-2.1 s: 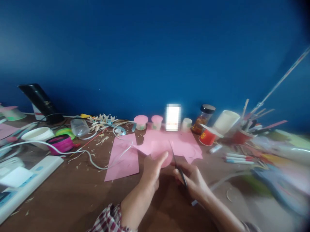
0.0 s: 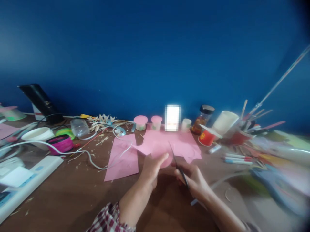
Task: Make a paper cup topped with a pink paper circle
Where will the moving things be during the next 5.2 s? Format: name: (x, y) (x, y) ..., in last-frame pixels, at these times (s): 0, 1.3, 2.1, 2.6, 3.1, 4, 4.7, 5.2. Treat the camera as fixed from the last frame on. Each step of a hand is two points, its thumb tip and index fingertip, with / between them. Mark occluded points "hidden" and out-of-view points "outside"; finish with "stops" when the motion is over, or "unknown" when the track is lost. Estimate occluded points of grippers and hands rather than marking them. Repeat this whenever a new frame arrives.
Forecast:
right hand: (174, 169)/(170, 166) (175, 169)/(170, 166) (175, 171)/(171, 167) (174, 170)/(171, 167) (175, 171)/(171, 167) (176, 171)/(171, 167) (176, 172)/(175, 175) (177, 171)/(175, 174)

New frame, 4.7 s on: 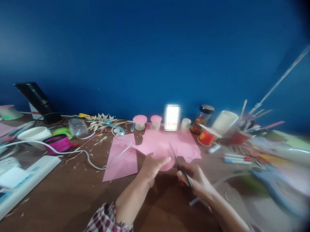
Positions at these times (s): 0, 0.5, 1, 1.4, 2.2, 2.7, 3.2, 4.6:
pink paper circle: (164, 157) (164, 156) (164, 157) (166, 154) (167, 147) stops
left hand: (171, 156)/(166, 154) (172, 156)/(168, 154) (171, 156)/(166, 152) (171, 152)/(170, 152) (178, 151)/(173, 155) (177, 153)/(173, 157) (177, 154)/(174, 158) (179, 154)/(176, 159)
right hand: (176, 172)/(175, 175) (176, 171)/(175, 174) (176, 171)/(173, 170) (178, 166)/(174, 170) (174, 167)/(172, 163) stops

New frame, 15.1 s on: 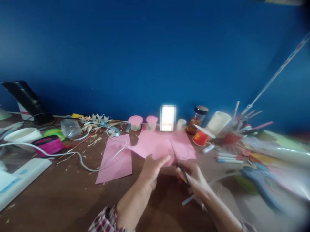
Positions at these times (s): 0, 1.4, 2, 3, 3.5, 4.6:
right hand: (175, 168)/(171, 169) (174, 168)/(175, 172) (172, 166)/(167, 164) (166, 171)/(163, 165) (166, 171)/(163, 165) (169, 170)/(165, 168)

